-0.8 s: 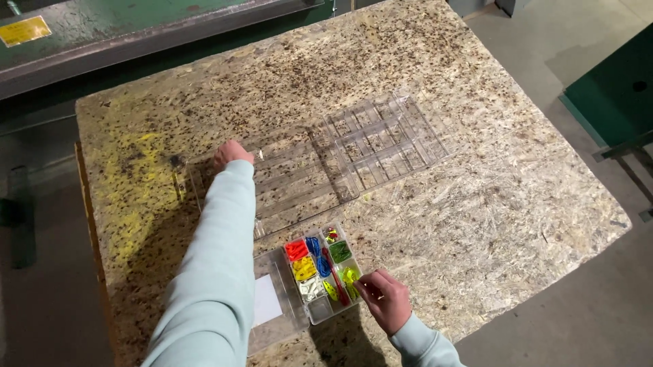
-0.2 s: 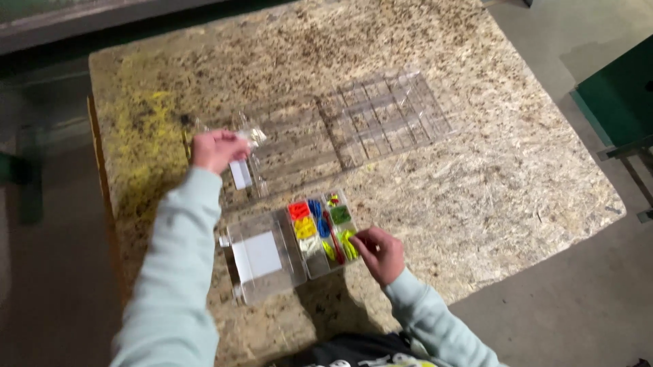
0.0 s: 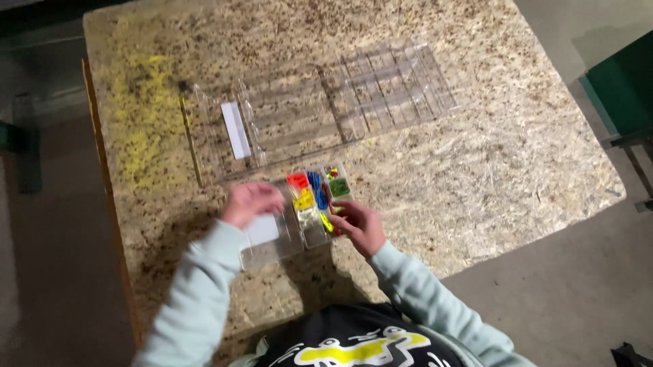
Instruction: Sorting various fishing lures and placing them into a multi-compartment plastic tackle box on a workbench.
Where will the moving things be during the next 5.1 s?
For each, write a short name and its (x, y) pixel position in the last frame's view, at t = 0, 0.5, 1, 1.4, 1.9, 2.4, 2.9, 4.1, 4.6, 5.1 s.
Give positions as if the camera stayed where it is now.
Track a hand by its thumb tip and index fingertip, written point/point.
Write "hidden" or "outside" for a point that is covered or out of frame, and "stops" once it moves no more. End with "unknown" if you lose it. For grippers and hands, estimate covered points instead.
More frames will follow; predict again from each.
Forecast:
small clear packet of pale tackle: (276, 194) (306, 231) (311, 233) (316, 235) hidden hidden hidden hidden hidden hidden
left hand: (283, 198)/(278, 192) (292, 231)/(283, 232) (247, 249)/(232, 252) (240, 252)/(233, 254) (338, 240)/(332, 212) (346, 228)/(340, 210) (337, 225)/(348, 188) (354, 222)/(343, 187) (357, 224)/(343, 188) (358, 221)/(341, 182)
right hand: (323, 218)/(328, 205) (321, 230)/(324, 220) (315, 235)/(320, 228) (354, 200)/(357, 201) (358, 187)/(351, 187) (350, 210)/(363, 201) (351, 215)/(356, 206) (341, 174)/(342, 178) (369, 149)/(371, 147) (382, 155)/(379, 149)

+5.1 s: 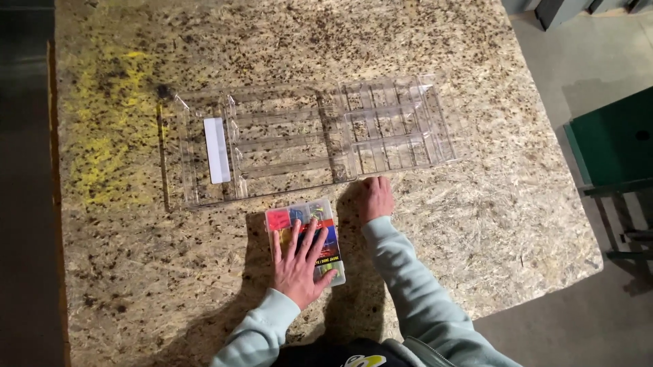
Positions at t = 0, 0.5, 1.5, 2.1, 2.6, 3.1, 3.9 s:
small plastic lure box with colorful label: (305, 246) (305, 241) (306, 249) (321, 266) (477, 339) outside outside
left hand: (339, 271)/(326, 228) (338, 266)/(326, 225) (301, 267)/(257, 242) (304, 291)/(285, 261) (473, 300)/(468, 281) outside/(638, 348) outside
right hand: (371, 190)/(370, 183) (350, 145)/(351, 147) (352, 161)/(349, 173) (349, 281)/(350, 267) outside/(508, 339) outside outside

